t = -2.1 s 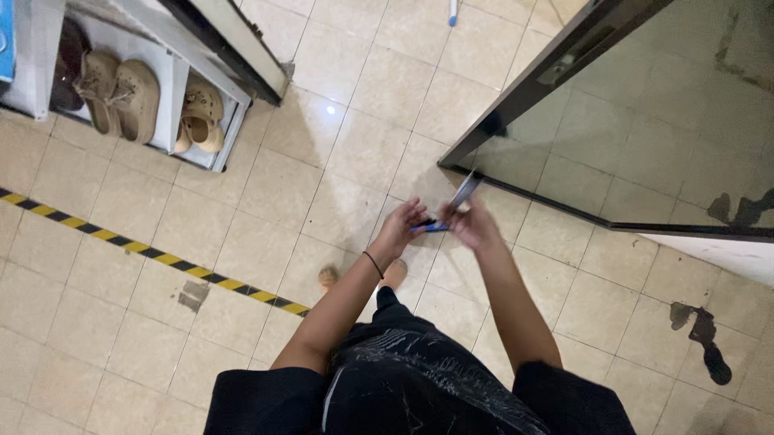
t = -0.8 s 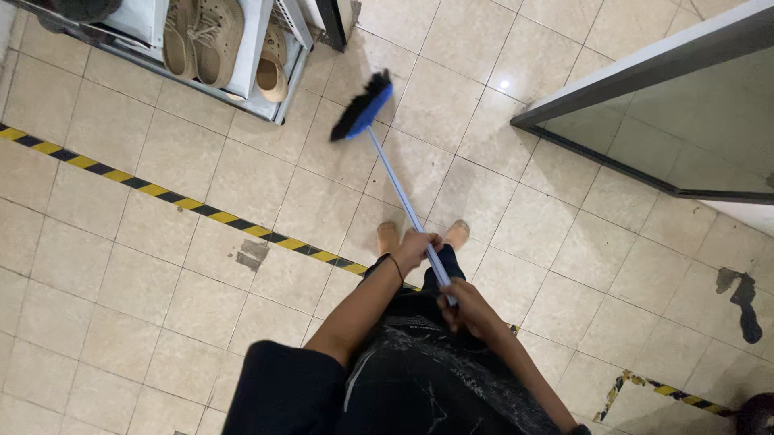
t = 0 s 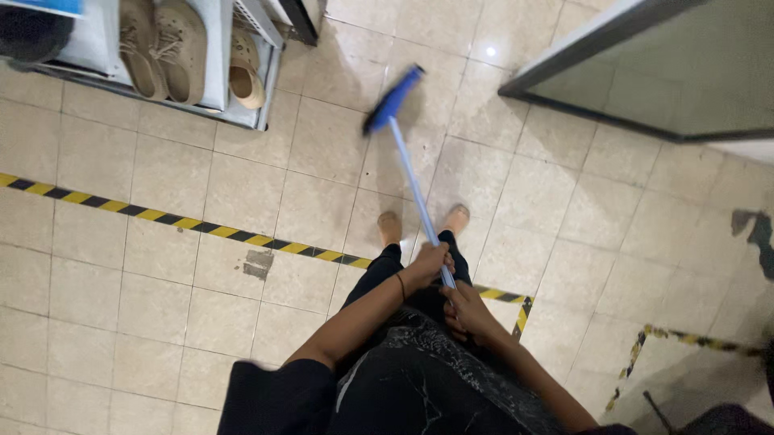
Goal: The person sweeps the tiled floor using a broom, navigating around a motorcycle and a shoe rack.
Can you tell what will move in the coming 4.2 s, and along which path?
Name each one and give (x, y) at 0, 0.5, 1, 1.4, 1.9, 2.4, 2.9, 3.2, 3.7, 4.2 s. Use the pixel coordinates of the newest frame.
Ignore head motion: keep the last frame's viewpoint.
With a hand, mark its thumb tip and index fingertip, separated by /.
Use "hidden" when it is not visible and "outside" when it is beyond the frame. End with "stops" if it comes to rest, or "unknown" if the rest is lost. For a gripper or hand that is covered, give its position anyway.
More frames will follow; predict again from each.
blue broom with black bristles: (410, 173) (399, 195) (442, 185) (466, 264) (381, 226) (426, 302) (414, 247) (435, 352) (489, 250) (530, 321)
left hand: (445, 243)/(444, 251) (431, 259)/(433, 264) (446, 263)/(446, 267) (452, 351)/(456, 346) (400, 289)/(402, 294) (411, 376)/(409, 378) (394, 308)/(388, 309) (386, 382)/(380, 384) (447, 286)/(439, 287) (470, 352)/(465, 345)
right hand: (444, 286)/(440, 294) (435, 301)/(430, 303) (454, 312)/(446, 308) (458, 374)/(449, 366) (417, 341)/(405, 332) (396, 416)/(396, 402) (384, 329)/(377, 336) (376, 410)/(375, 401) (455, 318)/(446, 325) (489, 385)/(480, 378)

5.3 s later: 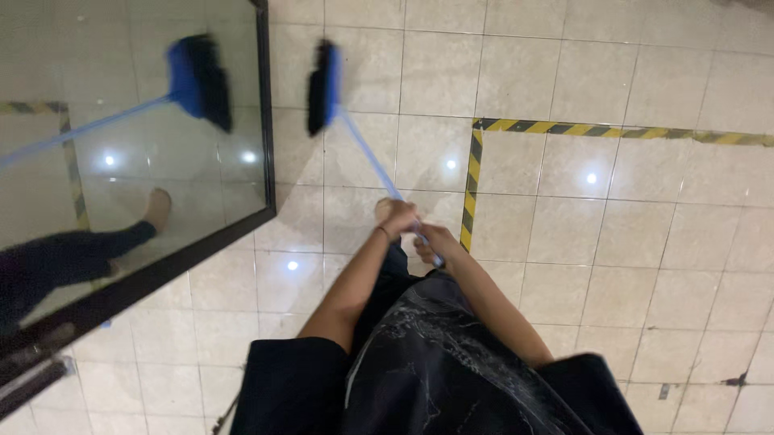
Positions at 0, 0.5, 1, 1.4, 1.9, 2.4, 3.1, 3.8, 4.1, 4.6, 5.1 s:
blue broom with black bristles: (373, 161) (418, 116) (472, 71) (426, 22) (477, 25) outside outside outside outside outside outside
left hand: (418, 204)/(416, 212) (445, 188)/(442, 197) (489, 152)/(481, 151) (452, 109)/(450, 120) (476, 96)/(463, 106) (375, 3)/(363, 0) (430, 0)/outside outside outside outside outside
right hand: (421, 226)/(414, 233) (440, 214)/(433, 213) (474, 150)/(465, 154) (460, 112)/(449, 115) (454, 84)/(446, 86) outside outside outside outside outside outside

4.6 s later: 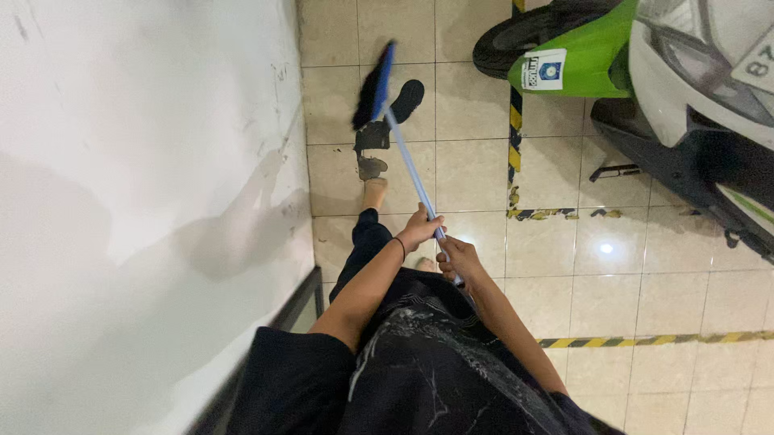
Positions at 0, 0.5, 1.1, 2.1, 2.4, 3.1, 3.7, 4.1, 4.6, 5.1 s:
blue broom with black bristles: (412, 172) (359, 54) (392, 102) (384, 94) (368, 73) (416, 166) (488, 256) (492, 223) (553, 301) (552, 259)
left hand: (441, 217)/(419, 205) (381, 109)/(370, 100) (400, 188)/(393, 163) (404, 164)/(399, 151) (389, 139)/(388, 134) (433, 239)/(427, 240) (449, 326)/(444, 328) (469, 267)/(474, 259) (492, 333)/(491, 333) (521, 303)/(517, 302)
right hand: (442, 241)/(436, 242) (383, 114)/(375, 122) (404, 203)/(392, 222) (394, 163)/(387, 164) (388, 146)/(380, 156) (433, 263)/(422, 261) (437, 337)/(433, 327) (463, 297)/(456, 288) (475, 341)/(475, 344) (507, 311)/(500, 307)

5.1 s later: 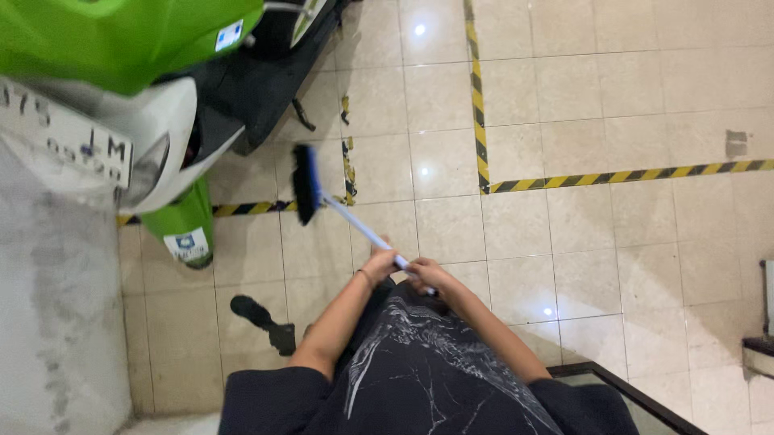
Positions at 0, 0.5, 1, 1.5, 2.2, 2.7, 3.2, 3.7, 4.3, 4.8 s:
blue broom with black bristles: (356, 222) (395, 178) (451, 165) (406, 117) (506, 173) (516, 89) (537, 237) (565, 80) (568, 161) (624, 157)
left hand: (402, 247)/(403, 248) (433, 228)/(428, 224) (475, 205)/(478, 208) (439, 152)/(440, 159) (546, 221)/(551, 229) (521, 158)/(522, 160) (544, 287)/(536, 295) (542, 151)/(542, 155) (550, 203)/(547, 203) (580, 194)/(576, 197)
right hand: (407, 266)/(407, 268) (443, 250)/(443, 250) (475, 227)/(480, 226) (452, 161)/(449, 164) (593, 209)/(592, 214) (527, 170)/(531, 168) (550, 304)/(538, 306) (555, 154)/(549, 156) (541, 198)/(532, 197) (567, 184)/(557, 183)

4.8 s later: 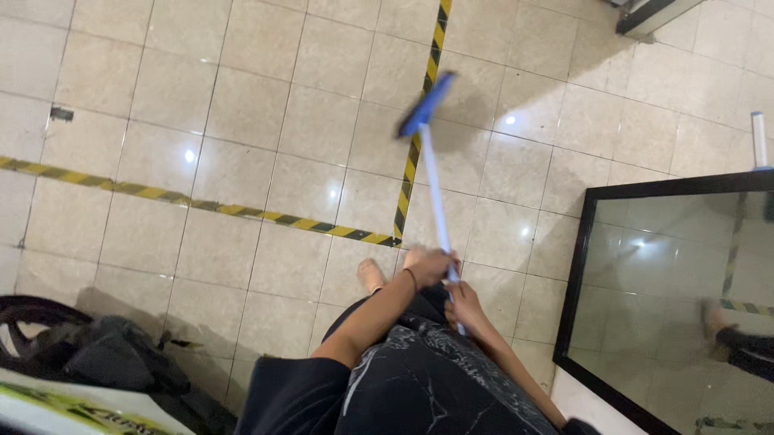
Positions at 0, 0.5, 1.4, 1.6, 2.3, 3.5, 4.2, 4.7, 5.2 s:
blue broom with black bristles: (435, 196) (378, 143) (424, 78) (377, 39) outside outside outside outside outside
left hand: (458, 251)/(460, 256) (421, 193)/(420, 198) (461, 115)/(463, 124) (423, 80)/(425, 84) (470, 10)/(466, 21) outside outside outside outside
right hand: (450, 285)/(445, 289) (421, 199)/(421, 210) (453, 135)/(450, 150) (423, 94)/(421, 108) (438, 63)/(440, 73) outside outside outside outside

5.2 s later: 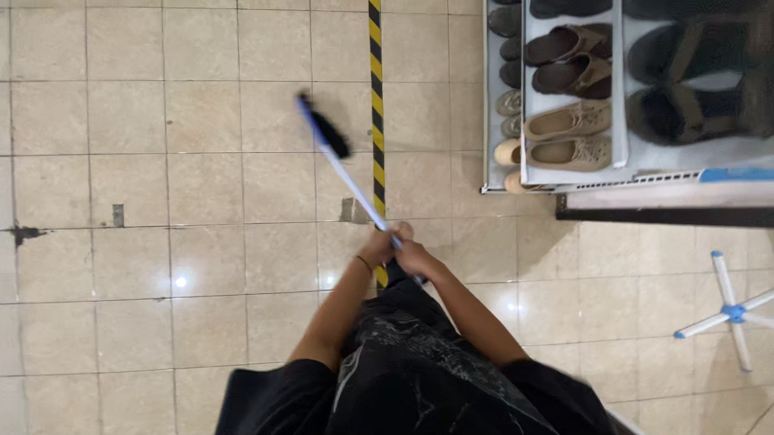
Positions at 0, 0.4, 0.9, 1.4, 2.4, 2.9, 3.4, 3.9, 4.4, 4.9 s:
blue broom with black bristles: (358, 195) (455, 161) (390, 150) (485, 90) (446, 44) outside outside outside outside outside
left hand: (402, 235)/(407, 235) (480, 220)/(485, 228) (442, 189)/(446, 189) (493, 138)/(496, 149) (474, 70)/(477, 76) (487, 16)/(489, 22) (482, 5)/(482, 19) outside outside outside
right hand: (398, 249)/(400, 251) (470, 245)/(479, 245) (436, 202)/(438, 213) (478, 162)/(484, 169) (458, 100)/(464, 101) (492, 20)/(496, 29) (484, 7)/(480, 21) outside outside outside

